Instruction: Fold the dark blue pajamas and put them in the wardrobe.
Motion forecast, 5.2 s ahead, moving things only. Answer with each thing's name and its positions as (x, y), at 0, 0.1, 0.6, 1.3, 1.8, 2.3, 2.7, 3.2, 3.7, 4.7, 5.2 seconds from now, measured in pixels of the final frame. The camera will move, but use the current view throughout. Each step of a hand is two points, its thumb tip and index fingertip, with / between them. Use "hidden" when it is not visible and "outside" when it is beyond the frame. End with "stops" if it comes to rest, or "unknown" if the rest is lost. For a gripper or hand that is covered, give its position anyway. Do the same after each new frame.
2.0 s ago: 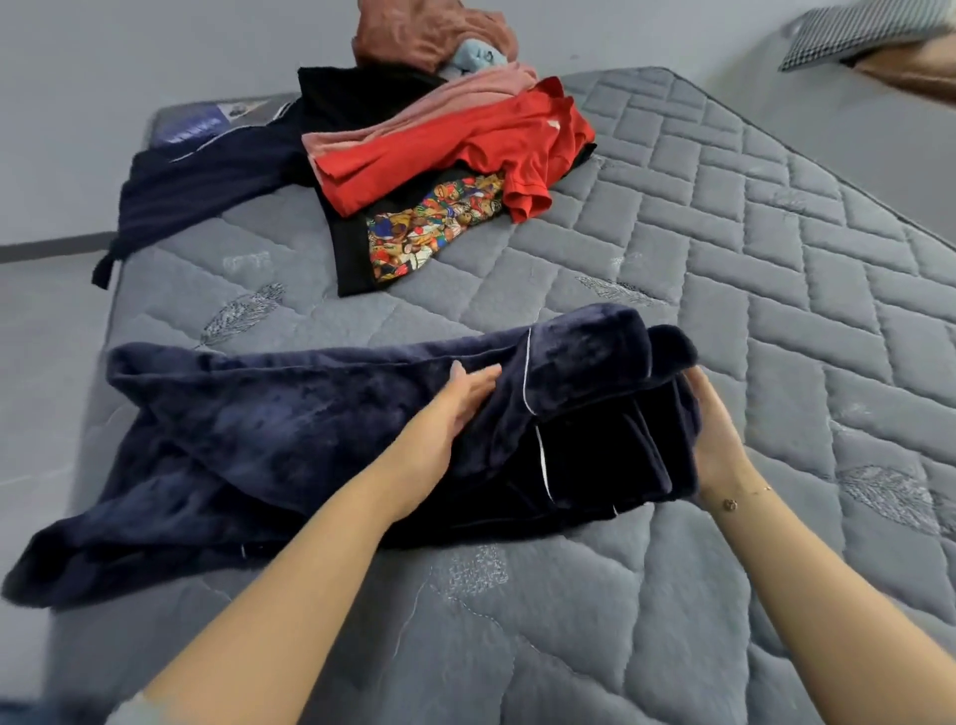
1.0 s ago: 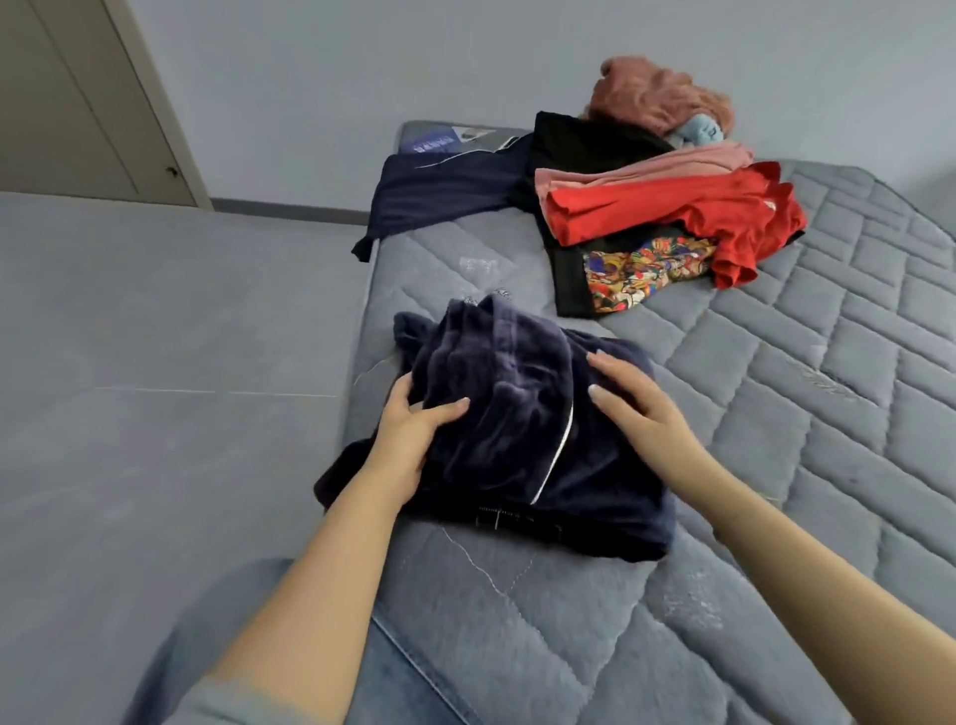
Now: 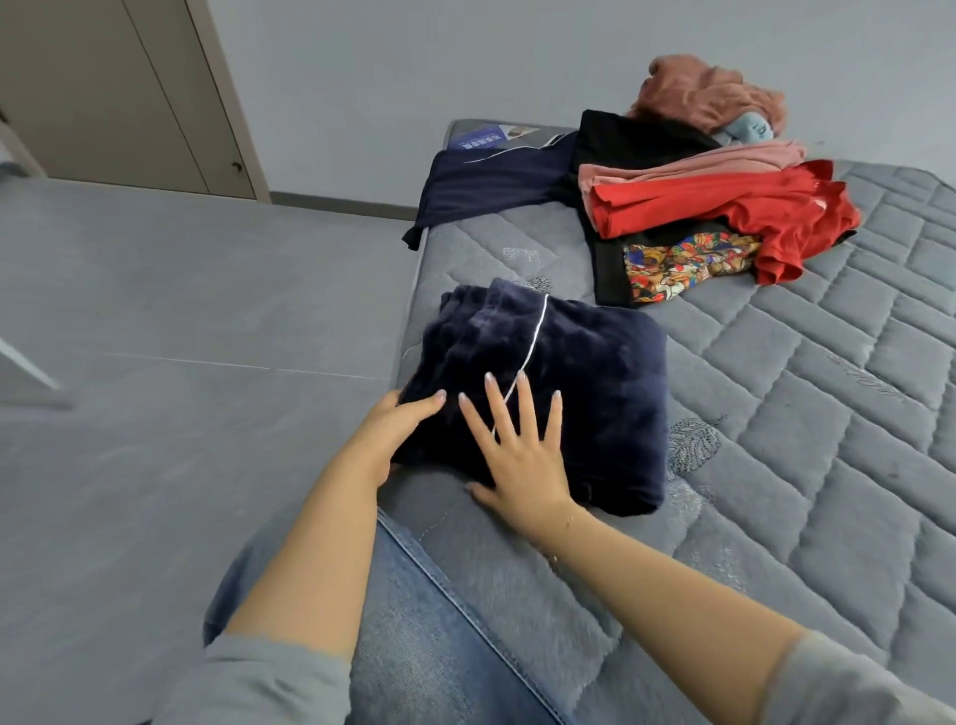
dark blue velvet pajama top: (538, 392) (538, 382) (590, 335) (613, 470) (601, 485) (592, 453) (333, 303) outside hidden hidden hidden
left hand: (450, 391)/(435, 392) (412, 381)/(417, 382) (416, 377)/(408, 355) (561, 441)/(549, 445) (548, 488)/(517, 484) (566, 397)/(555, 420) (231, 246)/(255, 264) outside unknown
right hand: (466, 489)/(468, 392) (484, 448)/(471, 365) (623, 305)/(627, 295) (699, 395)/(673, 407) (675, 406)/(675, 401) (647, 401)/(640, 411) (352, 217)/(380, 231) outside unknown

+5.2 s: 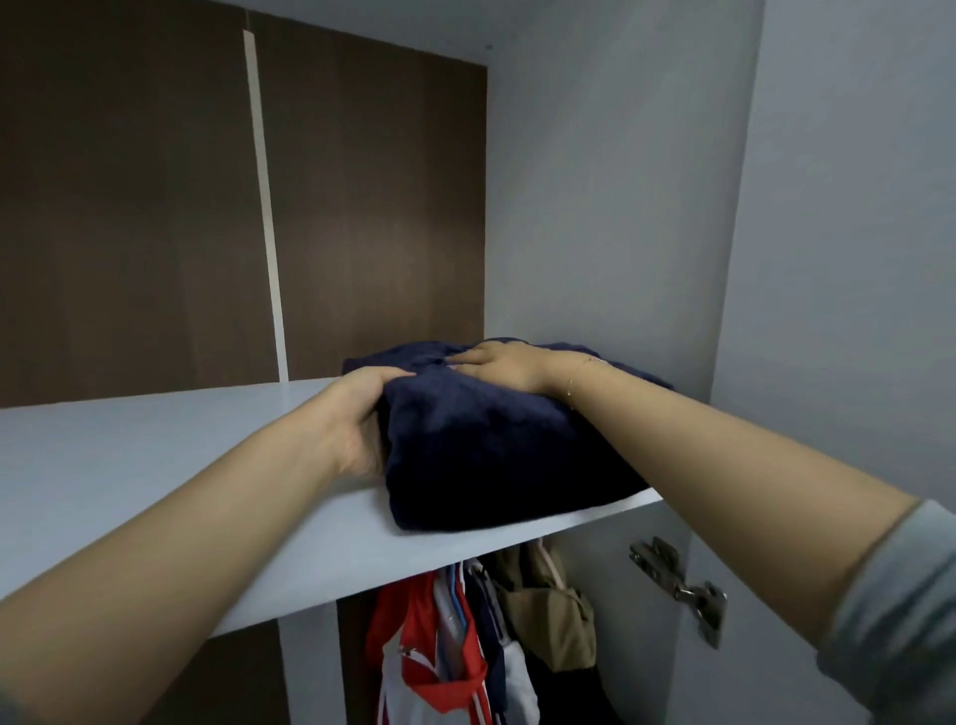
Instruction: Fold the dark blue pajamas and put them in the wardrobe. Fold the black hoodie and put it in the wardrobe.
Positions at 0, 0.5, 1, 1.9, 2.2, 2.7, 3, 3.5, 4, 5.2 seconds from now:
dark blue velvet pajama top: (493, 441) (495, 411) (495, 411) hidden hidden hidden hidden hidden hidden hidden
left hand: (433, 394)/(447, 403) (463, 480)/(448, 429) outside unknown
right hand: (444, 366)/(441, 359) (594, 436)/(549, 400) outside unknown

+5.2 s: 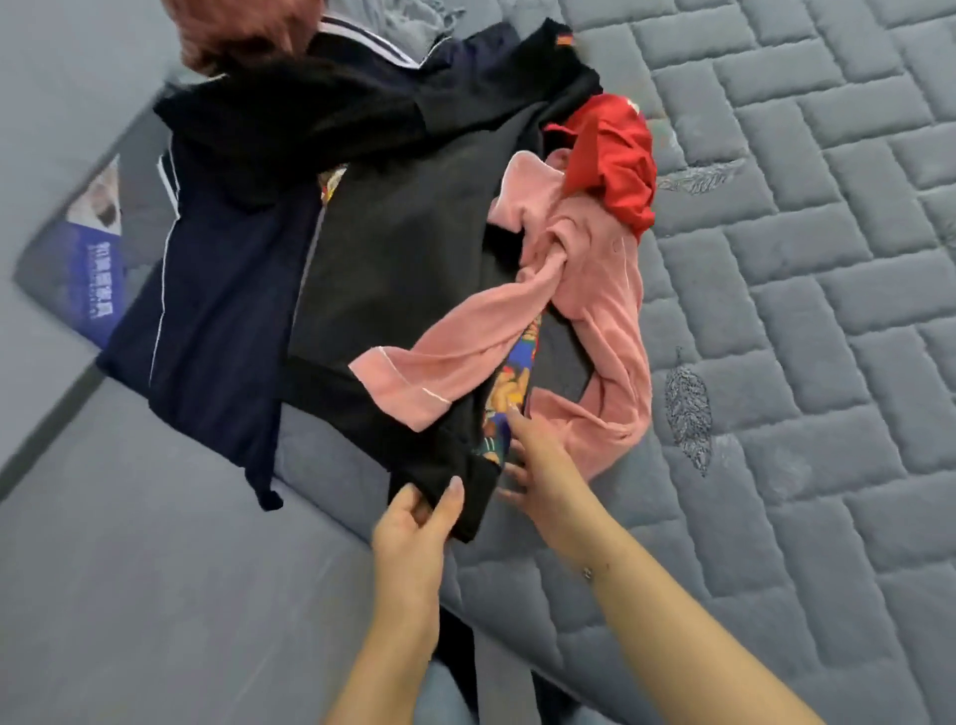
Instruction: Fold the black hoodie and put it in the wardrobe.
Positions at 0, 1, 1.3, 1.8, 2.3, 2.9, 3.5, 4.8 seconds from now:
black hoodie with colorful bear print: (403, 262) (491, 363) (478, 381) (480, 410) (482, 443) (466, 487) (643, 694) hidden
left hand: (464, 485)/(468, 479) (444, 421)/(417, 418) (417, 514)/(420, 503) (387, 378)/(358, 344) (408, 411)/(410, 393) (322, 441)/(320, 399) unknown
right hand: (494, 410)/(488, 414) (671, 568)/(685, 535) (532, 467)/(532, 433) (454, 427)/(492, 396) (470, 343)/(486, 338) (442, 416)/(432, 384) unknown

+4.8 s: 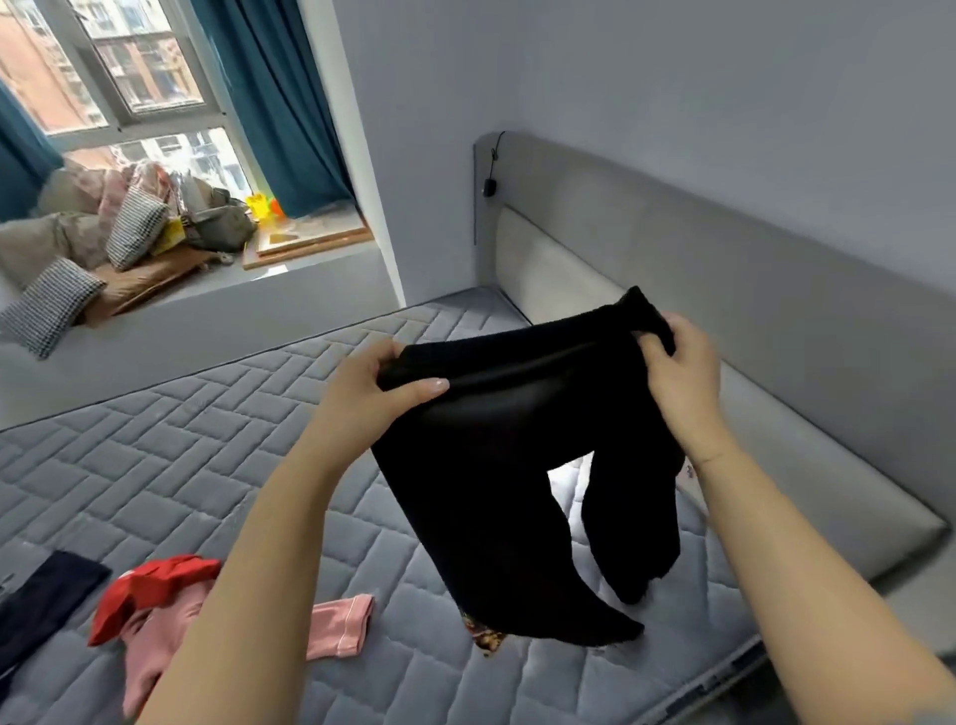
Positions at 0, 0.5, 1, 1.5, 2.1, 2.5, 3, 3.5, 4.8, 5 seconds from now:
black hoodie with colorful bear print: (515, 448) (515, 453) (539, 383) (426, 474) (445, 523) (435, 495) (423, 455) (486, 584) (441, 538) (432, 540)
left hand: (446, 368)/(433, 363) (427, 376)/(446, 393) (484, 376)/(499, 387) (349, 509)/(359, 510) (381, 626)/(377, 664) (357, 564)/(355, 574) (302, 525)/(308, 519) outside (383, 648)/(386, 647) (384, 641)/(396, 642)
right hand: (636, 332)/(633, 349) (679, 310)/(662, 311) (557, 244)/(551, 251) (352, 398)/(355, 387) (545, 576)/(545, 585) (518, 490)/(510, 503) (535, 405)/(522, 409) (645, 603)/(637, 603) (446, 629)/(438, 626) (433, 604)/(432, 609)

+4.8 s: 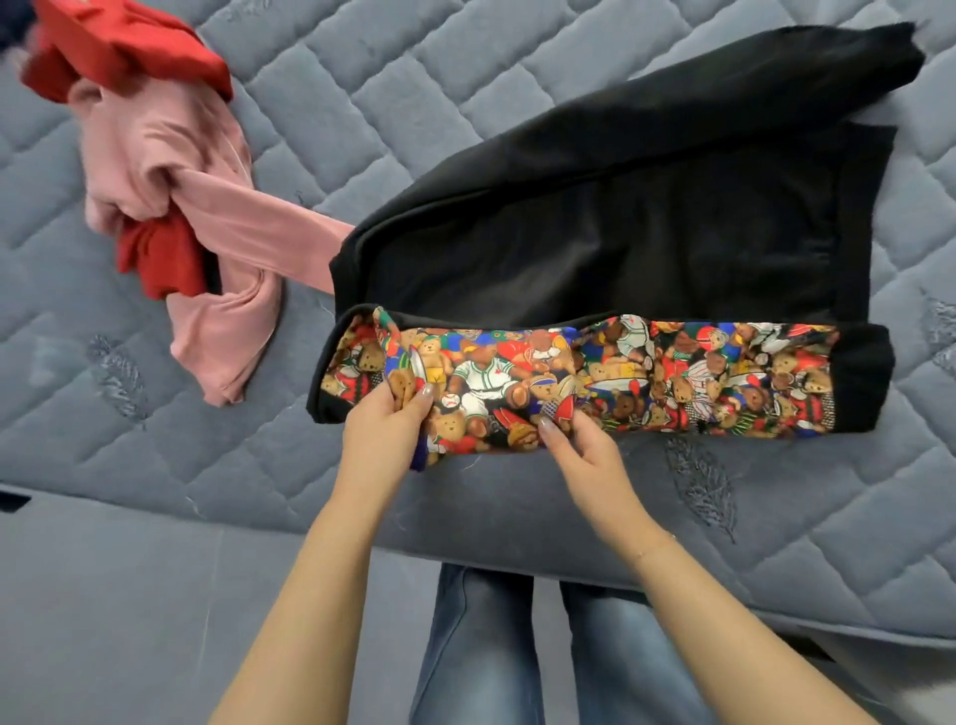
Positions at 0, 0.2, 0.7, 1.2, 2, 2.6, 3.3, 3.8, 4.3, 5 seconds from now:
black hoodie with colorful bear print: (612, 277) (596, 274) (569, 277) (570, 288) (609, 283) (625, 270) (607, 272) (591, 273) (588, 279) (527, 294)
left hand: (427, 385)/(432, 389) (432, 379)/(449, 387) (360, 403)/(328, 388) (338, 463)/(334, 456) (442, 408)/(449, 408) (483, 376)/(447, 368) (475, 363)/(441, 338) (533, 403)/(511, 362) (393, 440)/(375, 416) (345, 434)/(324, 428)
right hand: (535, 422)/(525, 416) (538, 389)/(533, 402) (518, 354)/(505, 352) (579, 444)/(567, 441) (754, 329)/(748, 314) (769, 362)/(778, 334) (739, 368)/(768, 344) (662, 399)/(657, 356) (674, 424)/(666, 380) (492, 427)/(492, 372)

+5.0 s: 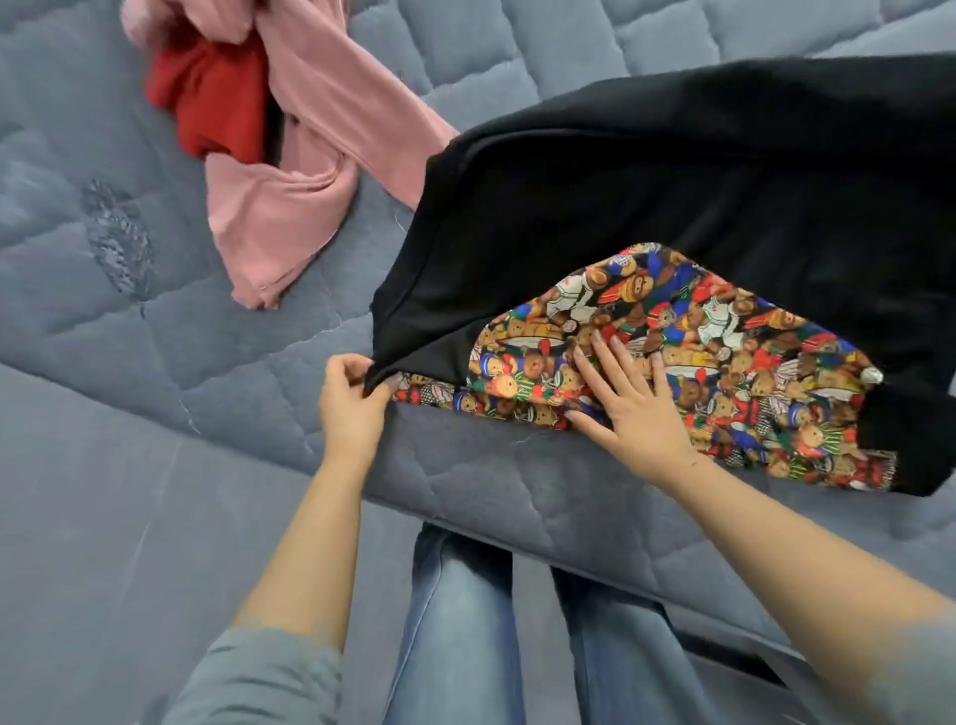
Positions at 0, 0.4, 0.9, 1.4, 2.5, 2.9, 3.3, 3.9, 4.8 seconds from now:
black hoodie with colorful bear print: (657, 269) (712, 254) (711, 257) (725, 249) (751, 245) (740, 220) (734, 243) (753, 283) (694, 306)
left hand: (396, 376)/(373, 364) (487, 326)/(466, 276) (511, 337)/(488, 324) (509, 289)/(502, 281) (707, 140)/(707, 90) outside (733, 138)/(767, 56) (660, 250)/(710, 224) (719, 294)/(700, 241)
right hand: (571, 407)/(579, 346) (621, 343)/(622, 306) (654, 301)/(665, 277) (688, 292)/(691, 263) (939, 76)/(942, 61) (897, 132)/(886, 105) (905, 176)/(938, 159) outside (827, 319)/(859, 287)

